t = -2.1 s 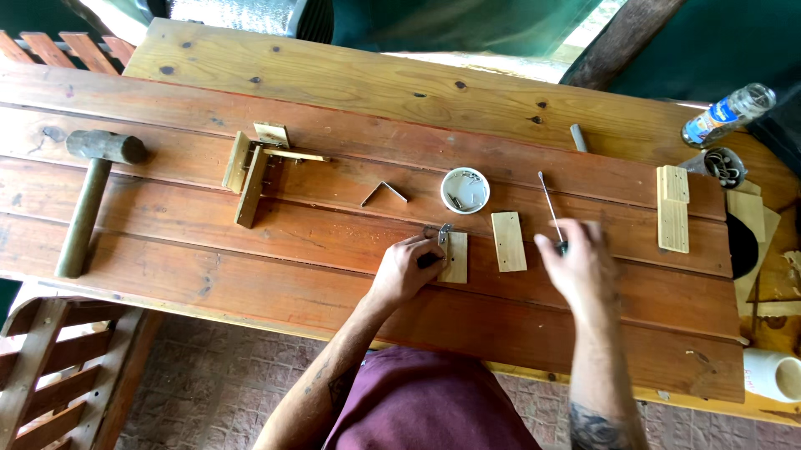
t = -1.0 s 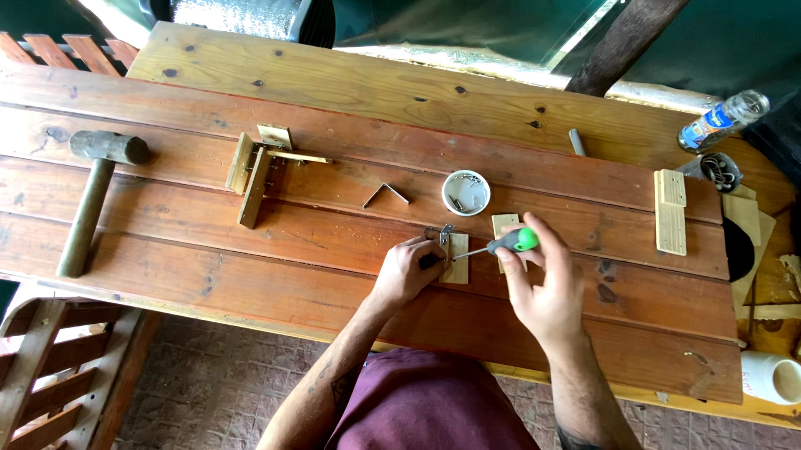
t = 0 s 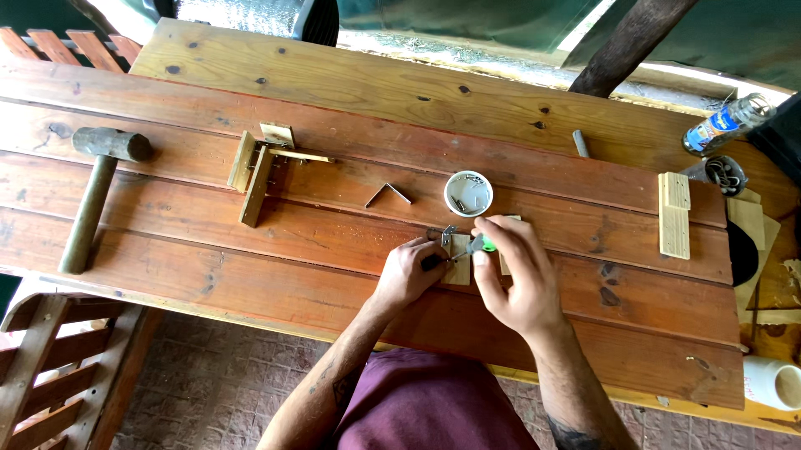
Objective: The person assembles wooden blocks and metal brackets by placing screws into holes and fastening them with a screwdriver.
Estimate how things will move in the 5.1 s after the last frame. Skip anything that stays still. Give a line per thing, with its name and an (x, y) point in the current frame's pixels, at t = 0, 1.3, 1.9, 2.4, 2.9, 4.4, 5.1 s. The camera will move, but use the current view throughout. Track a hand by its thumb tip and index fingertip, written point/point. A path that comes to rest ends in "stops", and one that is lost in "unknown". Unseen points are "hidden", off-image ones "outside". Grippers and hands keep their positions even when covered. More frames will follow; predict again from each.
right hand: (472, 250)/(475, 221) (484, 256)/(496, 237) (492, 246)/(498, 224) (496, 245)/(512, 223) (496, 249)/(499, 215) (469, 254)/(473, 234) (481, 243)/(494, 232)

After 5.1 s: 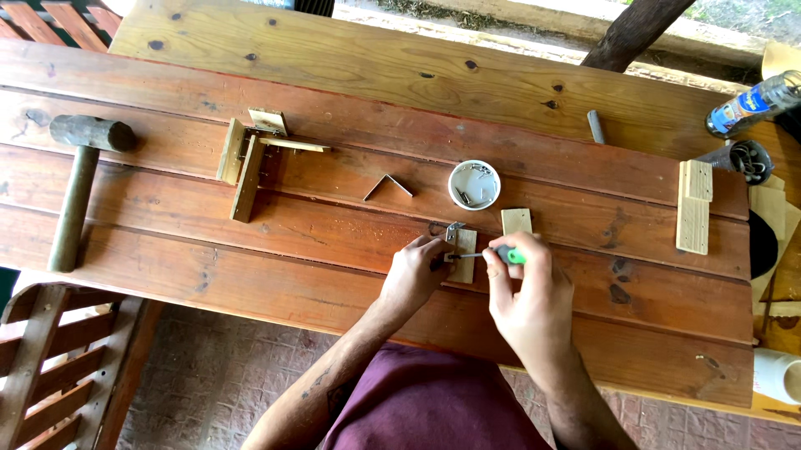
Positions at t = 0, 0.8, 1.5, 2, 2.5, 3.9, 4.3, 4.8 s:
screwdriver with black and green handle: (491, 255) (615, 255) (597, 249) stops
small wooden block with bracket: (462, 256) (450, 280) (447, 270) (435, 267) (418, 253) (442, 227) (443, 225) (446, 221)
flat wooden block with drilled holes: (519, 239) (519, 239) (519, 239) (484, 261) (483, 268) (451, 261) (451, 270) (449, 268)
metal angle bracket: (452, 235) (456, 257) (475, 265) (453, 264) (442, 249) (457, 241) stops
left hand: (450, 270)/(453, 252) (451, 311)/(446, 260) (433, 286)/(437, 248) (439, 289)/(446, 241) (432, 281)/(430, 235) (433, 265)/(434, 259) (438, 269)/(448, 251) (438, 268)/(456, 253)
right hand: (490, 254)/(505, 243) (622, 273)/(651, 278) (560, 260)/(565, 253) (505, 282)/(491, 262) (492, 288)/(485, 252) (446, 286)/(458, 270) (446, 289)/(457, 276) (456, 281)/(458, 274)

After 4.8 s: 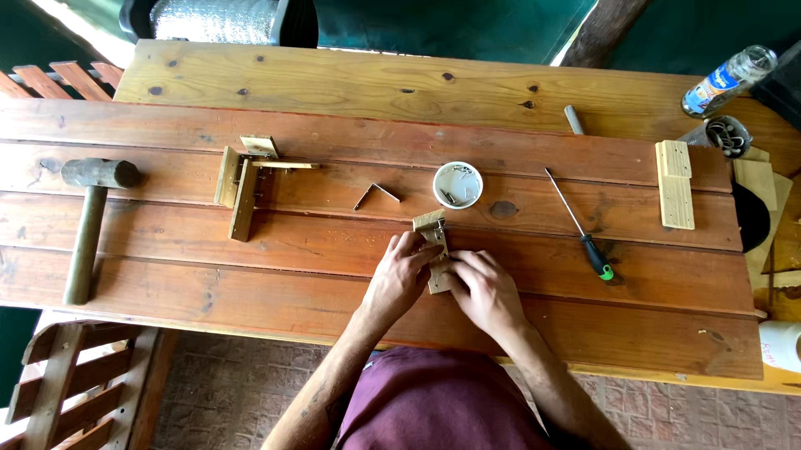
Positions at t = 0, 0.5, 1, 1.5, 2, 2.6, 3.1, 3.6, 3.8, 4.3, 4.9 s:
screwdriver with black and green handle: (582, 233) (582, 233) (582, 233) (582, 233) (582, 233) (582, 233) (582, 233) (582, 233) (582, 233) (579, 232) (525, 223)
left hand: (426, 266)/(442, 249) (428, 266)/(443, 251) (426, 265)/(441, 251) (431, 262)/(437, 255) (438, 257)/(434, 252) (441, 255)/(433, 237) (441, 255)/(433, 236) (438, 245)/(433, 237) stops
right hand: (444, 275)/(445, 269) (445, 239)/(443, 228) (442, 243)/(446, 234) (472, 190)/(474, 188) (462, 196)/(465, 196) (451, 240)/(448, 233) (439, 238)/(441, 234) (441, 239)/(444, 236) (440, 239)/(443, 236) (571, 255)/(593, 229) (555, 228)/(581, 191)

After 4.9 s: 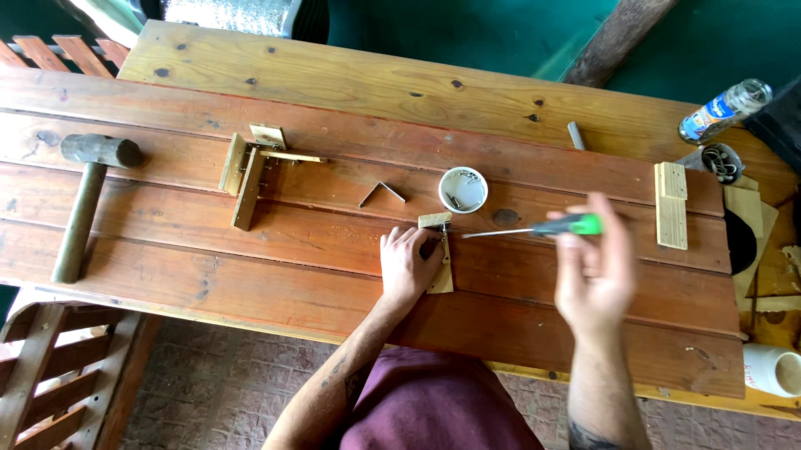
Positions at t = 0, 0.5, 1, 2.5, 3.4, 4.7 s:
screwdriver with black and green handle: (536, 229) (491, 230) (487, 226) (463, 225) (455, 208) (466, 210)
right hand: (567, 235)/(595, 200) (518, 233)/(532, 192) (503, 228)/(517, 189) (460, 226)/(458, 203) (457, 214)/(447, 190) (470, 217)/(462, 192)

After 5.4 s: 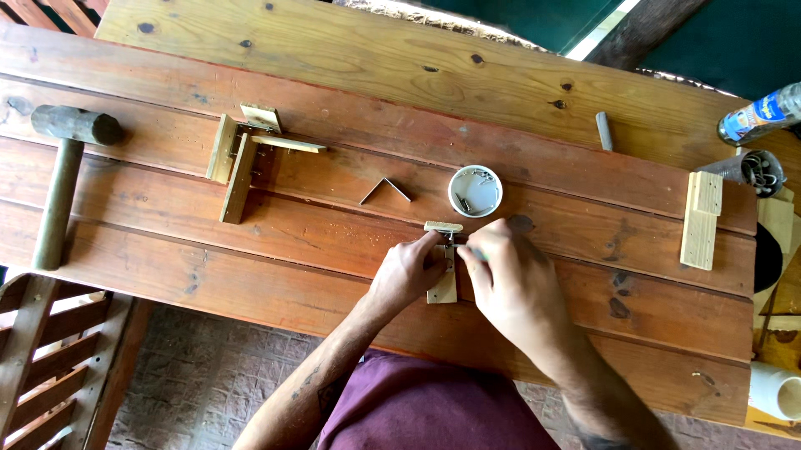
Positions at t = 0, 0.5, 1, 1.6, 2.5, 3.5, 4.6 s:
screwdriver with black and green handle: (473, 251) (554, 238) (593, 248) (581, 247) stops
left hand: (443, 267)/(445, 245) (442, 265)/(443, 246) (443, 265)/(445, 247) (444, 265)/(446, 246) (444, 266)/(447, 245) (447, 268)/(447, 253) (452, 274)/(451, 265)
right hand: (461, 248)/(471, 239) (554, 238)/(587, 216) (594, 263)/(612, 263) (495, 199)/(497, 195) (485, 192)/(485, 189) (459, 269)/(455, 264) (568, 260)/(590, 242)

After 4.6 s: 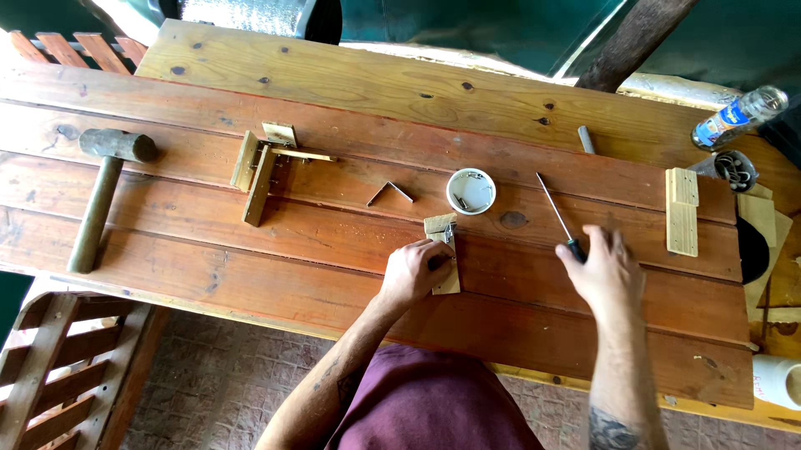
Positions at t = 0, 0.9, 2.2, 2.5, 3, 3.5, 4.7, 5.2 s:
screwdriver with black and green handle: (567, 234) (502, 236) (479, 241) (476, 243) (473, 248) (474, 247) (482, 246) (481, 235)
right hand: (557, 248)/(576, 231) (512, 236)/(533, 202) (483, 244)/(487, 219) (479, 245)/(480, 218) (477, 251)/(478, 230) (475, 252)/(480, 230) (487, 251)/(501, 229) (491, 239)/(495, 211)

